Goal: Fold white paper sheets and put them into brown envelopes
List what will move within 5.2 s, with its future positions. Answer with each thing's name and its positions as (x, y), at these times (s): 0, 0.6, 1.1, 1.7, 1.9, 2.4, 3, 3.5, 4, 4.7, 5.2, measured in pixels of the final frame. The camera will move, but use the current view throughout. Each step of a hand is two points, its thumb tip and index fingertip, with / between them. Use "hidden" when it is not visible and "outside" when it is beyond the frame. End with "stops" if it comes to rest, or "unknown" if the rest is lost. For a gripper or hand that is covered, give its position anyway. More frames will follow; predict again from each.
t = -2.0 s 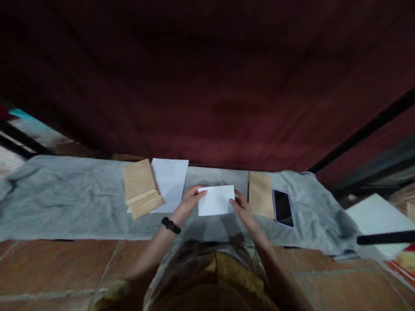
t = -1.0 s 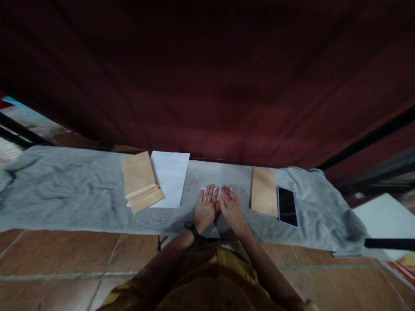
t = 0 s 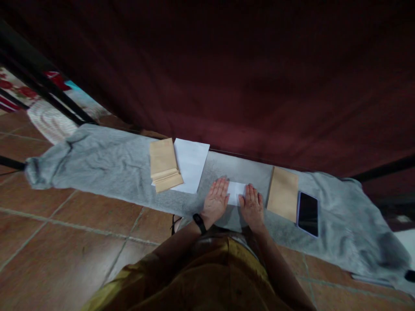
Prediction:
left hand: (228, 197)/(227, 183) (235, 211)/(239, 196) (225, 205)/(223, 189) (236, 199)/(234, 185) (228, 194)/(227, 181) (227, 194)/(227, 182) (220, 192)/(219, 179) (233, 204)/(236, 191) (230, 206)/(237, 193) (228, 205)/(224, 189) (228, 205)/(225, 189)
right hand: (242, 198)/(247, 187) (234, 204)/(234, 190) (239, 206)/(242, 193) (241, 206)/(243, 194) (240, 202)/(242, 191) (234, 197)/(237, 186) (242, 198)/(247, 187) (242, 198)/(248, 187) (229, 201)/(230, 189) (240, 207)/(247, 194) (240, 206)/(245, 193)

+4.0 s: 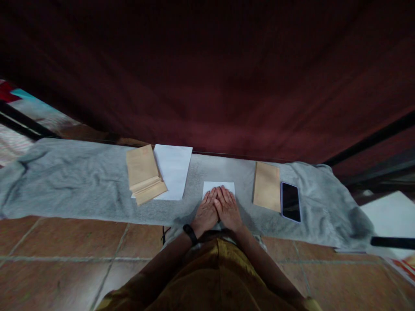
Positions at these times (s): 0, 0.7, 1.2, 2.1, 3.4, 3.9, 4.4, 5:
left hand: (218, 207)/(223, 193) (216, 207)/(210, 191) (216, 207)/(211, 190) (212, 190)/(215, 180) (214, 202)/(220, 189) (214, 199)/(212, 185) (213, 198)/(208, 184) (228, 211)/(228, 196)
right hand: (216, 203)/(216, 190) (228, 206)/(233, 192) (227, 206)/(231, 191) (229, 206)/(232, 194) (217, 200)/(215, 188) (225, 197)/(228, 185) (228, 198)/(232, 186) (228, 199)/(229, 187)

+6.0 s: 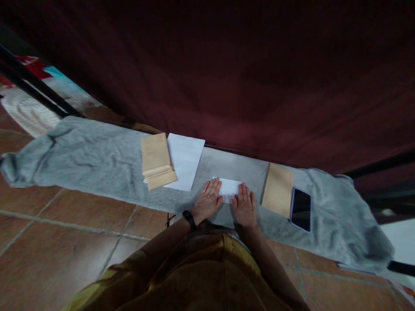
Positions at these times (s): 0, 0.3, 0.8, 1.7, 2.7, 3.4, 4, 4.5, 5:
left hand: (222, 198)/(221, 184) (219, 194)/(216, 180) (220, 195)/(216, 180) (219, 195)/(218, 181) (236, 201)/(233, 185) (227, 199)/(223, 183) (225, 200)/(224, 184) (226, 199)/(223, 183) (221, 197)/(217, 182)
right hand: (234, 198)/(239, 186) (235, 199)/(242, 187) (237, 202)/(246, 189) (231, 194)/(236, 183) (236, 202)/(239, 188) (235, 201)/(240, 188) (228, 202)/(230, 190) (232, 202)/(237, 189) (236, 202)/(242, 190)

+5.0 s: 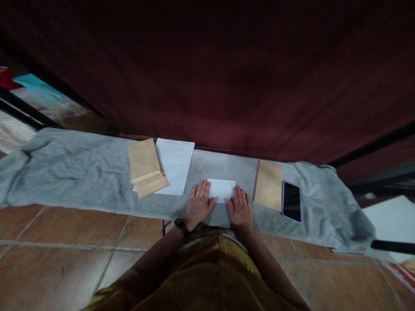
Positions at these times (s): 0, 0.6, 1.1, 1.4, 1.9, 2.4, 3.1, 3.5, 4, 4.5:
left hand: (214, 198)/(209, 184) (220, 200)/(225, 187) (216, 195)/(215, 182) (211, 194)/(210, 181) (214, 197)/(214, 183) (219, 204)/(221, 191) (220, 205)/(217, 190) (215, 204)/(219, 194) (212, 204)/(220, 197) (206, 200)/(215, 192)
right hand: (229, 202)/(234, 189) (221, 195)/(220, 183) (227, 195)/(229, 183) (230, 196)/(235, 184) (227, 197)/(230, 184) (223, 203)/(225, 191) (229, 203)/(232, 190) stops

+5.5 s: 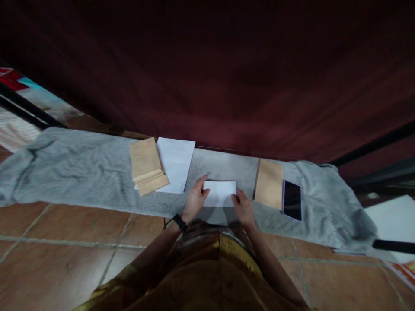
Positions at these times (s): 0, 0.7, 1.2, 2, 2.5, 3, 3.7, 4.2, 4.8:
left hand: (206, 191)/(207, 177) (222, 200)/(224, 190) (224, 206)/(227, 194) (220, 201)/(220, 188) (218, 194)/(215, 182) (219, 196)/(220, 183) (213, 193)/(212, 180) (213, 195)/(212, 181) (210, 203)/(218, 196)
right hand: (234, 196)/(232, 193) (233, 197)/(233, 190) (225, 197)/(225, 187) (226, 200)/(231, 187) (228, 199)/(234, 187) (228, 196)/(231, 185) (225, 195)/(230, 183) (228, 196)/(234, 184) (229, 196)/(234, 184)

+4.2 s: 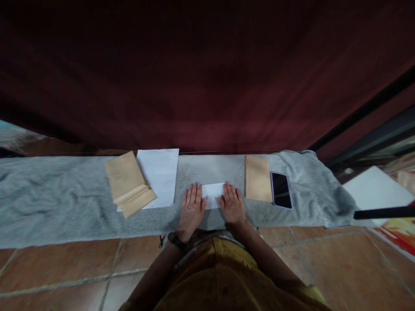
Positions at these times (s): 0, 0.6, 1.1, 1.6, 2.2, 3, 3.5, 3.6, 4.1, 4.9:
left hand: (205, 201)/(201, 187) (203, 209)/(211, 200) (205, 207)/(209, 198) (207, 200)/(208, 187) (205, 195)/(202, 183) (209, 197)/(210, 185) (211, 200)/(205, 187) stops
right hand: (220, 199)/(224, 186) (221, 198)/(224, 186) (221, 198)/(224, 185) (211, 200)/(212, 188) (219, 197)/(224, 185) (215, 202)/(215, 189) (221, 201)/(224, 188) (222, 201)/(226, 187) (213, 205)/(213, 192) (219, 204)/(222, 189)

